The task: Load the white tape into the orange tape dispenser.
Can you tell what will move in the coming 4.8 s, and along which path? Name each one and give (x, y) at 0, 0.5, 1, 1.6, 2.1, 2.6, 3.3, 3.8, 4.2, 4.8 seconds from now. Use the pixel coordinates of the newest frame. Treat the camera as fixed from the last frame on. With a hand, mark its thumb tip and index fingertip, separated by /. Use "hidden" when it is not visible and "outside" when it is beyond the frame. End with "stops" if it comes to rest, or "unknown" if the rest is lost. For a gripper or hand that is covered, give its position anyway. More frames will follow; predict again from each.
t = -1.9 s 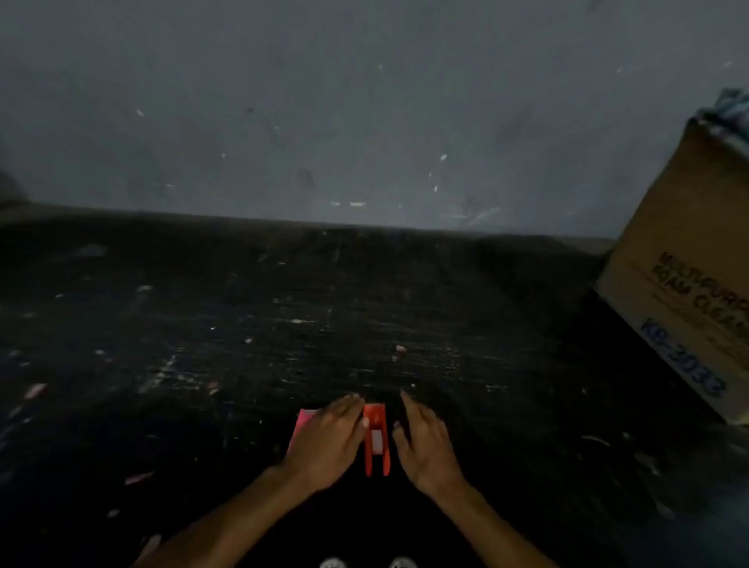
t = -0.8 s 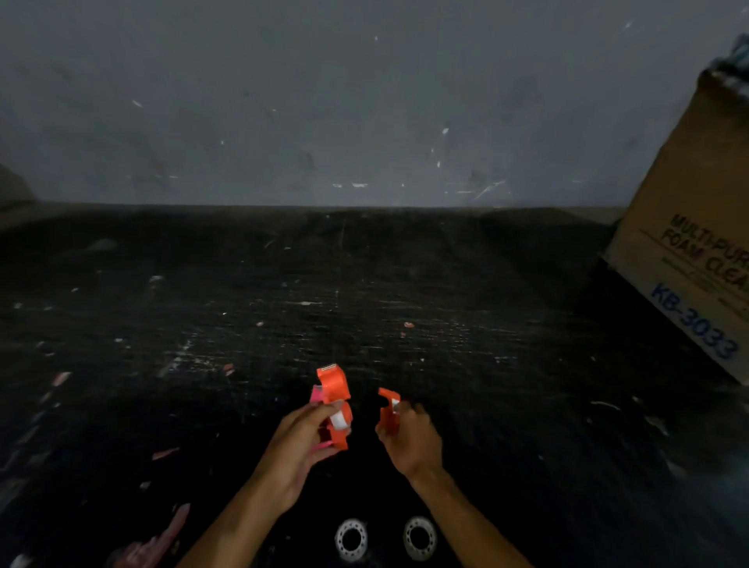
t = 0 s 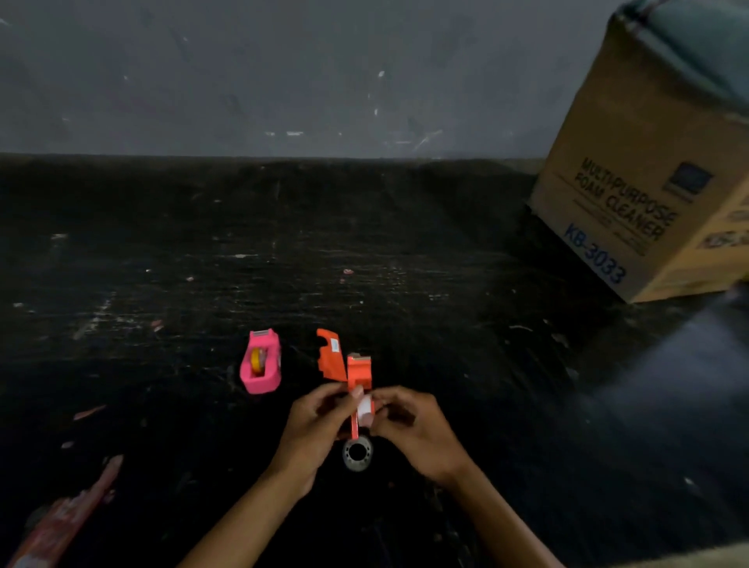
orange tape dispenser body: (358, 389) (317, 397) (327, 389) (283, 370) (283, 363) (298, 370) (311, 355) (316, 345) stops
orange dispenser side cover: (330, 354) (330, 354) (330, 354) (329, 354) (319, 358) (321, 370) (325, 361) (327, 360) (322, 364) (326, 352)
white tape roll: (365, 410) (387, 451) stops
white tape roll: (357, 453) (357, 453) (345, 403) (292, 384) (289, 378) (301, 387) (312, 374) stops
left hand: (360, 389)/(366, 390) (312, 385)/(328, 393) (322, 390)/(328, 380) (278, 373)/(288, 365) (278, 363)/(289, 359) (292, 369)/(305, 364) (303, 354)/(321, 347) (308, 333)/(329, 337) (314, 341)/(332, 332) (322, 355)/(332, 333)
right hand: (362, 418)/(360, 402) (375, 469)/(375, 425) (344, 423)/(339, 393) (326, 345)/(330, 350) (322, 366)/(322, 347) (320, 387)/(317, 357) (324, 375)/(317, 357) (316, 340)/(310, 338) (319, 326)/(317, 330) (332, 282)/(330, 287)

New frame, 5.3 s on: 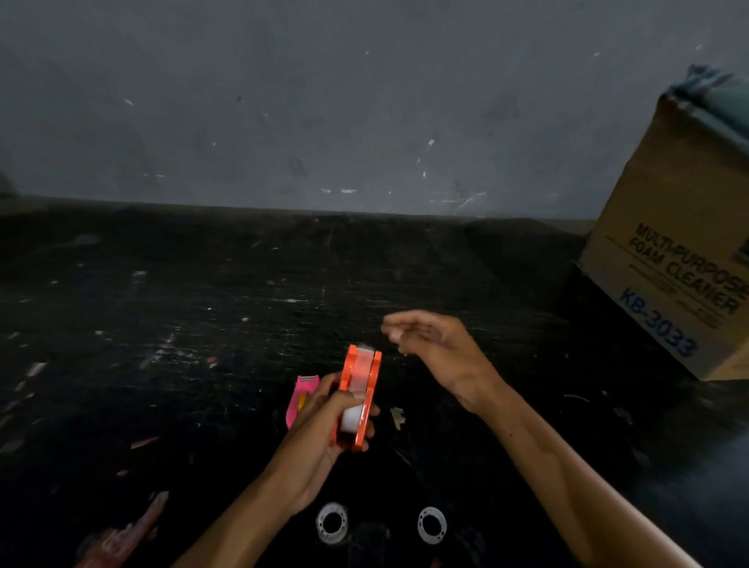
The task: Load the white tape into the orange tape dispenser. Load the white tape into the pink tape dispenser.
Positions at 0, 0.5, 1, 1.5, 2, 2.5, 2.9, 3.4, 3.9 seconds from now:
orange tape dispenser body: (357, 394) (363, 381) (374, 395) (368, 403) (372, 397) stops
orange dispenser side cover: (370, 398) (373, 387) (382, 399) stops
white tape roll: (352, 413) (361, 391) (375, 402) (371, 403) stops
white tape roll: (332, 522) (332, 522) (332, 522) (332, 522) (332, 522) (332, 522) (332, 522) (332, 522) (306, 495)
yellow tape roll: (302, 402) (302, 402) (302, 402) (302, 400) (300, 405) (298, 410) (362, 491) (358, 513) hidden
small translucent tape spindle: hidden hidden hidden hidden hidden hidden (304, 465) (280, 480) (270, 480)
left hand: (367, 396)/(373, 380) (370, 370)/(373, 377) (375, 383)/(379, 398) (314, 410)/(307, 383) (299, 418)/(306, 407) (289, 418)/(300, 416) (301, 463)/(304, 456) (272, 479)/(280, 471) (257, 486)/(268, 468)
right hand: (391, 333)/(379, 322) (384, 361)/(377, 358) (383, 395)/(371, 393) (366, 373)/(356, 367) (300, 387)/(315, 390) (296, 415)/(292, 421) (359, 494)/(352, 500) (349, 544)/(347, 531) (290, 498)/(313, 456)

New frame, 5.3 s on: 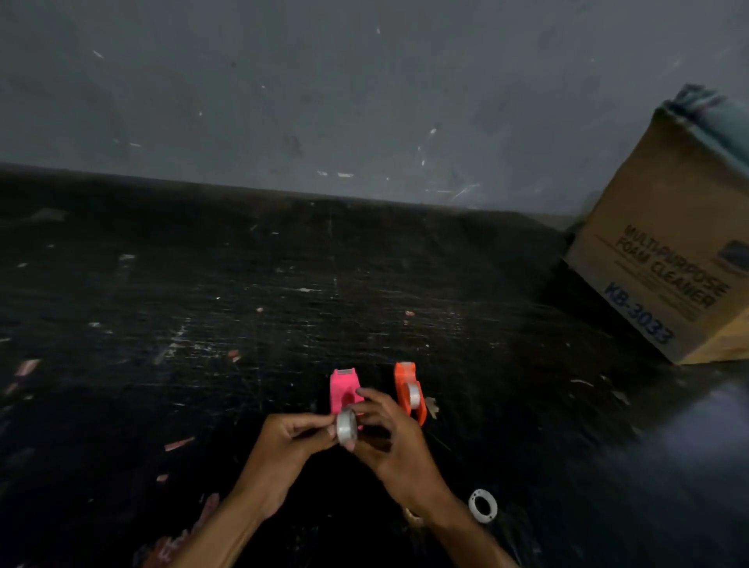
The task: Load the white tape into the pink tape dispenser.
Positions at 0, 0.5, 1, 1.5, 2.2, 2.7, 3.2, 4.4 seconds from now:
white tape roll: (482, 505) (482, 505) (482, 505) (482, 505) (482, 505) (482, 505) (482, 505) (291, 408)
white tape roll: (346, 426) (348, 393) (350, 397) (349, 401) (349, 402) (348, 402) (353, 398) (353, 394)
yellow tape roll: (413, 515) (413, 515) (413, 515) (413, 515) (413, 515) (413, 515) (413, 515) (239, 417)
left hand: (339, 433)/(348, 416) (349, 419)/(347, 385) (346, 417)/(345, 378) (346, 418)/(354, 381) (345, 418)/(351, 397) (347, 417)/(352, 385) (360, 418)/(360, 380) (245, 421)/(242, 399)
right hand: (342, 435)/(352, 390) (346, 398)/(338, 369) (352, 397)/(339, 387) (353, 383)/(350, 388) (348, 361)/(345, 364) (341, 368)/(344, 370) (420, 370)/(415, 372) (294, 416)/(289, 392)

